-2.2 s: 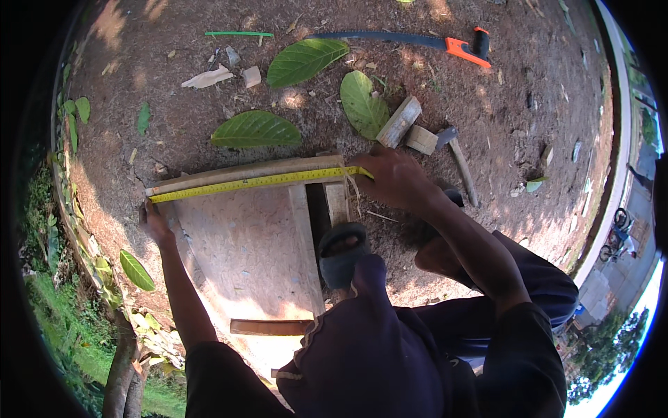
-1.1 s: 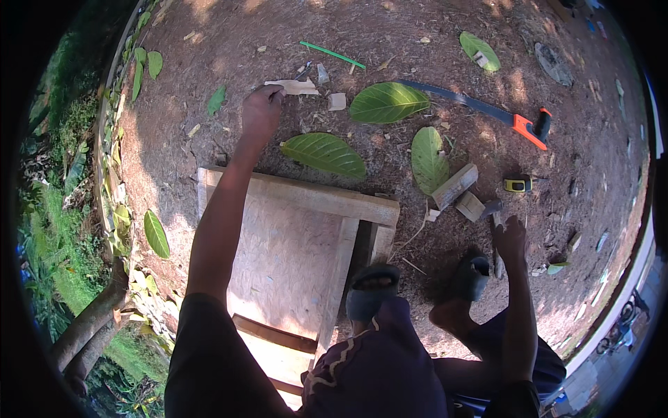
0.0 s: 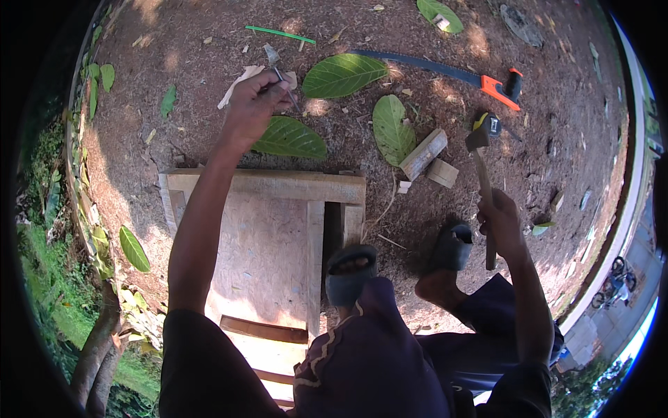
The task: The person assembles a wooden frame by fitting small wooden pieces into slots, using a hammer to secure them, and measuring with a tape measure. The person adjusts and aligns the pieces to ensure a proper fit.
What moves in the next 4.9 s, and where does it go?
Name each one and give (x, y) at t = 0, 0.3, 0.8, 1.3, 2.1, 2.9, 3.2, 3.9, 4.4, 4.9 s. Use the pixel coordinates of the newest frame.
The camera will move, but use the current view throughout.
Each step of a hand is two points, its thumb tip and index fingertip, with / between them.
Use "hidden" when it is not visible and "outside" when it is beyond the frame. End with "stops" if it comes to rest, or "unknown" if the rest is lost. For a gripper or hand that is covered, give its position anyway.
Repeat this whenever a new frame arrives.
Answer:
wooden-handled hammer: (483, 178) (429, 154) (405, 104) (404, 58) (438, 17) (462, 17) (396, 90) (468, 35) (443, 201) (426, 242)
long metal nail: (286, 89) (353, 153) (352, 154) (357, 155) stops
left hand: (284, 82)/(286, 86) (354, 145)/(354, 152) (356, 150)/(358, 157) (360, 152)/(362, 159) (362, 155)/(364, 162) (288, 170)/(282, 179) (283, 174)/(278, 182) (288, 168)/(281, 181) (286, 169)/(281, 179) (283, 167)/(276, 181)
right hand: (482, 201)/(480, 201) (451, 180)/(448, 190) (433, 125)/(450, 155) (437, 86)/(446, 111) (451, 45)/(462, 75) (467, 20)/(477, 52) (440, 96)/(466, 124) (461, 53)/(466, 78) (456, 212)/(448, 235) (427, 251)/(412, 268)

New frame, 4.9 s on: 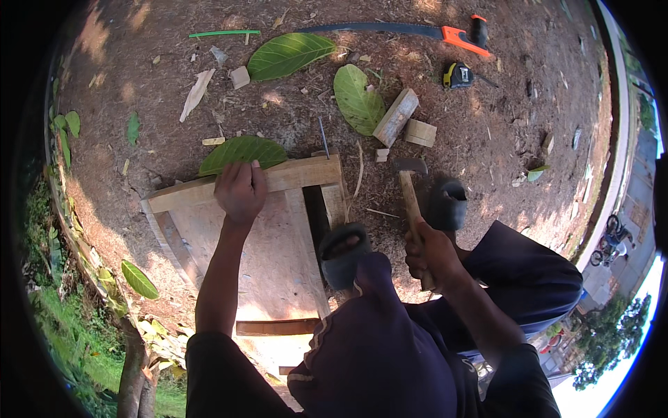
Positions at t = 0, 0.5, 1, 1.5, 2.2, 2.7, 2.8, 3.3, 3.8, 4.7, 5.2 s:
wooden-handled hammer: (412, 209) (366, 100) (366, 103) (363, 143) (344, 64) (365, 104) (359, 40) outside outside (371, 73) (372, 111)
right hand: (419, 217)/(407, 237) (380, 100)/(408, 124) (362, 7)/(388, 37) (375, 123)/(415, 134) (368, 77)/(398, 99) (370, 59)/(402, 84) (377, 34)/(407, 57) outside/(413, 17) outside/(407, 15) (392, 70)/(417, 99) (388, 67)/(415, 90)

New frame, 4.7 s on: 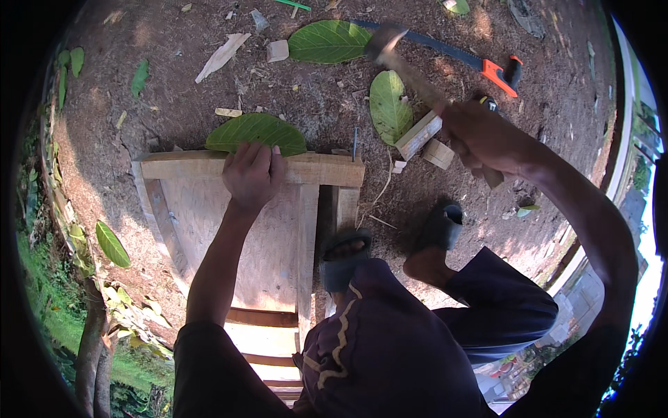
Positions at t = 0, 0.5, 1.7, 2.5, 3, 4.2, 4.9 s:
wooden-handled hammer: (424, 89) (414, 126) (397, 164) (495, 24) (406, 155) (576, 14) (490, 64)
right hand: (446, 93)/(461, 127) (443, 89)/(460, 118) (449, 74)/(450, 107) (490, 37)/(492, 62) (449, 105)/(458, 140) (539, 27)/(529, 49) (511, 70)/(523, 101)

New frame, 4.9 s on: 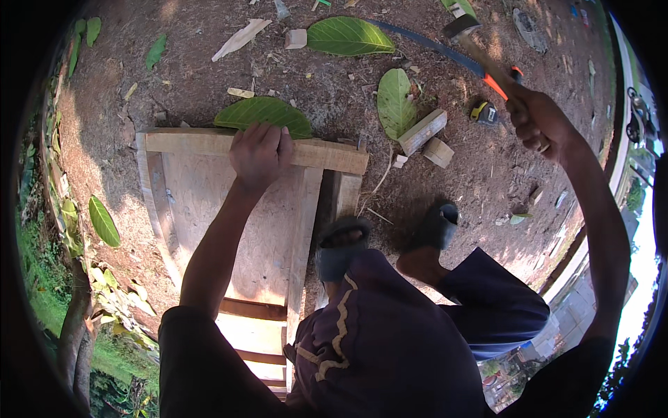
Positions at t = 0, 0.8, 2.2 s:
wooden-handled hammer: (494, 71) (412, 147) (471, 83)
right hand: (512, 78)/(521, 106) (455, 121)/(472, 154) (499, 99)/(516, 128)

